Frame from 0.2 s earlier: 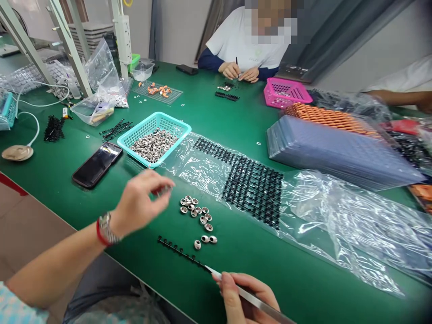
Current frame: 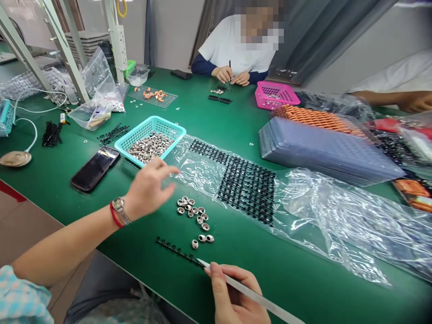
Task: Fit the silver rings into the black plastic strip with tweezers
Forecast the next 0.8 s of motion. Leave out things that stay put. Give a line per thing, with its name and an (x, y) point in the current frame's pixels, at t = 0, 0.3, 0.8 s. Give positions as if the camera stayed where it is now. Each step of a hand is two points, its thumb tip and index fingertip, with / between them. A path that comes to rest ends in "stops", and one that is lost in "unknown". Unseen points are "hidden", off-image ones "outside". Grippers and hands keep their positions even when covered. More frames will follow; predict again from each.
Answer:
black plastic strip: (181, 253) (181, 253) (191, 253)
left hand: (171, 185)/(177, 177) (200, 250)/(193, 243) (185, 256)/(194, 258)

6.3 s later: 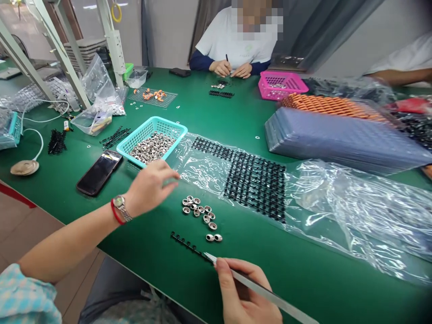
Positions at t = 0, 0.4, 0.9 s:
metal tweezers: (260, 290) (241, 274) (240, 269)
silver oval ring: (186, 210) (186, 223) (185, 243)
left hand: (170, 181)/(175, 177) (188, 213)/(186, 217) (181, 242)/(188, 247)
right hand: (215, 256)/(215, 264) (208, 248)/(208, 258) (208, 247)/(206, 256)

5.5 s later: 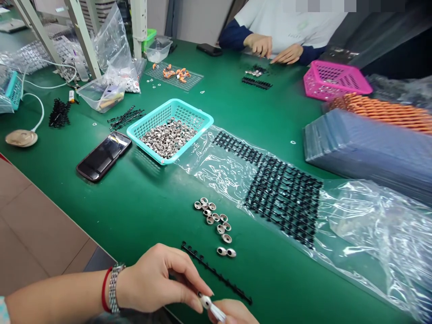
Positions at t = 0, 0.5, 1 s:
silver oval ring: (205, 302) (172, 166) hidden
left hand: outside/(213, 302) (170, 171)/(174, 166) (200, 206)/(201, 209)

